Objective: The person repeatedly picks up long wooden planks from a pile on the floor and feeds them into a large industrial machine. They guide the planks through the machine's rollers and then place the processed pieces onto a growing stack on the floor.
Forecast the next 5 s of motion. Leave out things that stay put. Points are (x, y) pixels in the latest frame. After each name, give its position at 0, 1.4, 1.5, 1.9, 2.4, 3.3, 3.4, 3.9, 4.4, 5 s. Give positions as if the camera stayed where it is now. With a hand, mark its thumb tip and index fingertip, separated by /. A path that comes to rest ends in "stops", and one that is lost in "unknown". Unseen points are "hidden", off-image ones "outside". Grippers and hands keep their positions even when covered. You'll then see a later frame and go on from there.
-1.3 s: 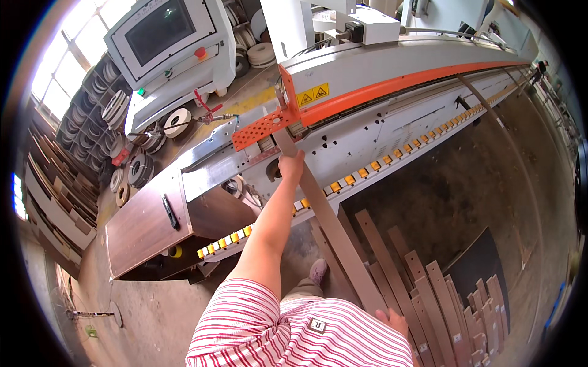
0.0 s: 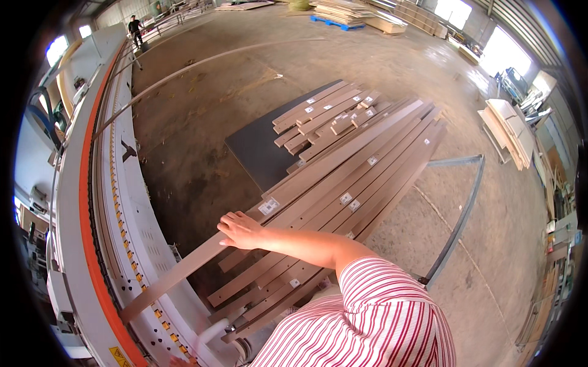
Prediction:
long brown wooden plank: (299, 186) (129, 133) stops
long brown wooden plank: hidden (348, 172) (348, 171) (348, 209) (310, 264) (265, 332) (262, 338) (255, 335) (249, 312) (203, 171)
left hand: (188, 348)/(171, 344) outside outside (259, 332)/(240, 324) (247, 330)/(249, 327) (173, 355)/(181, 356) (172, 357)/(182, 360) (167, 357)/(181, 360) (156, 342)/(169, 345) (174, 321)/(170, 323)
right hand: (236, 236)/(238, 224) (291, 221)/(288, 217) (292, 220)/(289, 217) (317, 265)/(307, 259) (271, 306)/(282, 306) (302, 292)/(311, 276) (294, 296)/(304, 282) (291, 295)/(302, 281) (277, 280)/(291, 266) (275, 277)/(270, 274)

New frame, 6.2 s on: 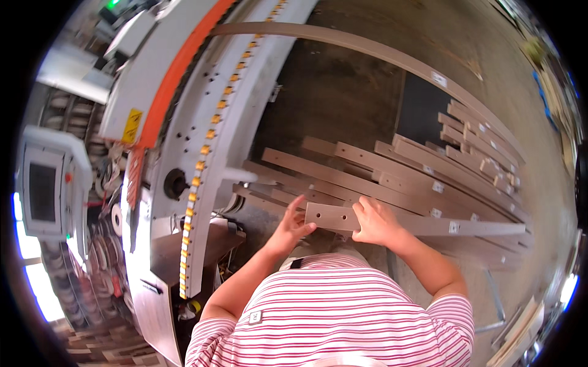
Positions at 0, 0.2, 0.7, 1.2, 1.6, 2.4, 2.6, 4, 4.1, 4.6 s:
long brown wooden plank: (464, 228) (453, 232) (376, 222) (325, 220) (315, 219) (325, 190) (322, 165) (449, 78) stops
long brown wooden plank: (457, 197) (457, 197) hidden hidden hidden hidden hidden (475, 229) (475, 236) (374, 237)
left hand: (314, 225)/(304, 199) (276, 221)/(269, 204) (161, 210)/(164, 209) (172, 165)/(180, 170) (167, 164)/(178, 171) (173, 141)/(181, 148) (184, 124)/(189, 130) (274, 200)/(284, 194) (274, 205)/(288, 201) (179, 192)/(187, 190)
right hand: (359, 228)/(362, 211) (323, 230)/(327, 211) (372, 225)/(379, 216) (323, 225)/(341, 223) (309, 222)/(330, 219) (321, 185)/(338, 186) (320, 165)/(327, 158) (350, 218)/(351, 195) (330, 218)/(331, 194) (395, 236)/(406, 228)

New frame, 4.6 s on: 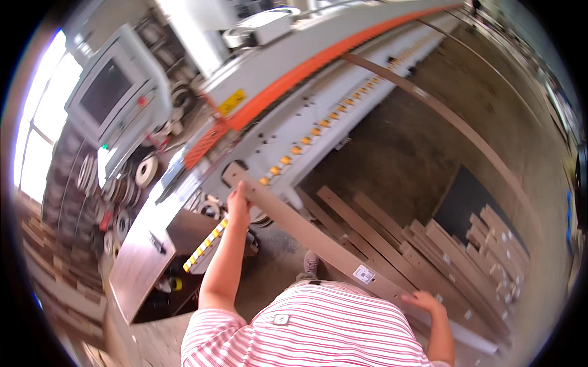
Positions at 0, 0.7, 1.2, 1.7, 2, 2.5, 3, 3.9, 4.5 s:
long brown wooden plank: (390, 291) (317, 255) (305, 241) (315, 239) (339, 232) (425, 66) stops
long brown wooden plank: hidden hidden hidden hidden hidden hidden (477, 279) (462, 305) (383, 267)
left hand: (242, 182)/(248, 186) (236, 159)/(240, 169) (232, 157)/(237, 168) (239, 154)/(243, 163) (251, 144)/(255, 150) (287, 165)/(280, 162) (277, 163)/(264, 152) (358, 250)/(356, 248) (261, 191)/(262, 187)
right hand: (403, 300)/(412, 298) (371, 275)/(381, 283) (370, 272)/(380, 282) (378, 266)/(388, 277) (392, 249)/(402, 261) (382, 258)/(385, 253) (430, 245)/(436, 236) (405, 285)/(407, 276) (408, 293)/(419, 273)

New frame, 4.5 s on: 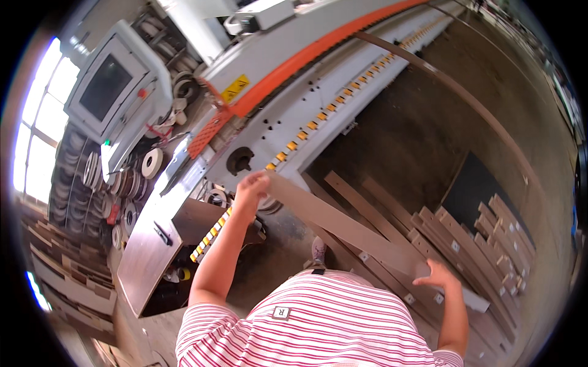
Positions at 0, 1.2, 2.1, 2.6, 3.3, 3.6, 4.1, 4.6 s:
long brown wooden plank: (390, 254) (324, 224) (355, 197) (467, 107) stops
long brown wooden plank: (472, 290) (472, 290) (472, 290) (472, 290) (476, 294) (477, 298) (480, 297) (373, 250)
left hand: (265, 178)/(266, 173) (233, 146)/(242, 153) (263, 122)/(263, 124) (289, 201)/(289, 194) (285, 258)/(285, 253) (306, 253)/(306, 252) (359, 231)/(360, 224) (244, 151)/(249, 158)
right hand: (415, 282)/(427, 262) (345, 234)/(354, 243) (374, 198)/(378, 206) (392, 253)/(396, 246) (415, 241)/(420, 237) (414, 244)/(419, 240) (363, 236)/(371, 216) (399, 263)/(407, 266)

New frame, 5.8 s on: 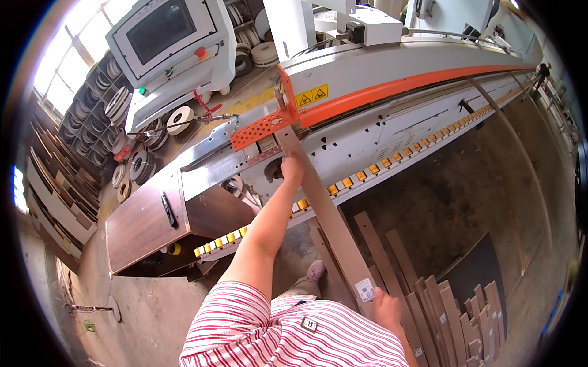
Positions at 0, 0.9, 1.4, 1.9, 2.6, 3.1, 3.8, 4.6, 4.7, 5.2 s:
long brown wooden plank: (356, 271) (516, 141) stops
long brown wooden plank: hidden hidden (437, 349) (439, 366) (403, 352) (356, 285) (344, 264) (354, 261) (365, 260) (414, 268)
left hand: (291, 149)/(291, 160) (336, 171)/(328, 168) (335, 167)/(326, 163) (349, 198)/(350, 187) (331, 243)/(328, 229) (289, 158)/(282, 167) (289, 146)/(287, 161) (295, 142)/(295, 156) (308, 139)/(305, 153) (335, 153)/(327, 156)
right hand: (377, 290)/(378, 299) (385, 294)/(389, 291) (405, 295)/(408, 291) (412, 325)/(417, 326) (417, 351)/(408, 360) (386, 324)/(390, 330) (370, 302)/(373, 308) (385, 294)/(385, 302) (393, 290)/(393, 298) (379, 308)/(387, 300)

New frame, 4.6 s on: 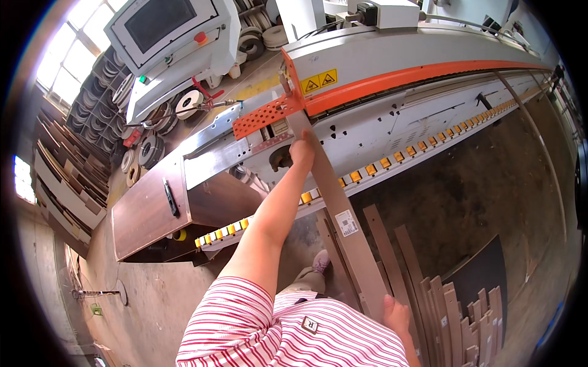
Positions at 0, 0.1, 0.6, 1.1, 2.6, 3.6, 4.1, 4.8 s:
long brown wooden plank: (360, 257) (371, 257) (421, 270) (421, 270) (421, 270) (421, 270) hidden hidden
long brown wooden plank: (421, 345) (421, 345) (421, 345) (416, 345) (365, 315) (377, 306) (419, 294) (463, 281)
left hand: (304, 129)/(305, 144) (318, 126)/(315, 140) (346, 142)/(338, 145) (335, 180)/(327, 170) (311, 144)/(289, 151) (318, 137)/(300, 144) (330, 130)/(323, 122) (274, 253)/(281, 244)
right hand: (388, 296)/(387, 303) (397, 293)/(396, 300) (381, 308)/(390, 301) (394, 297)/(402, 290) (372, 333)/(379, 341) (386, 326)/(393, 335) (422, 312)/(434, 308) (400, 302)/(403, 298)

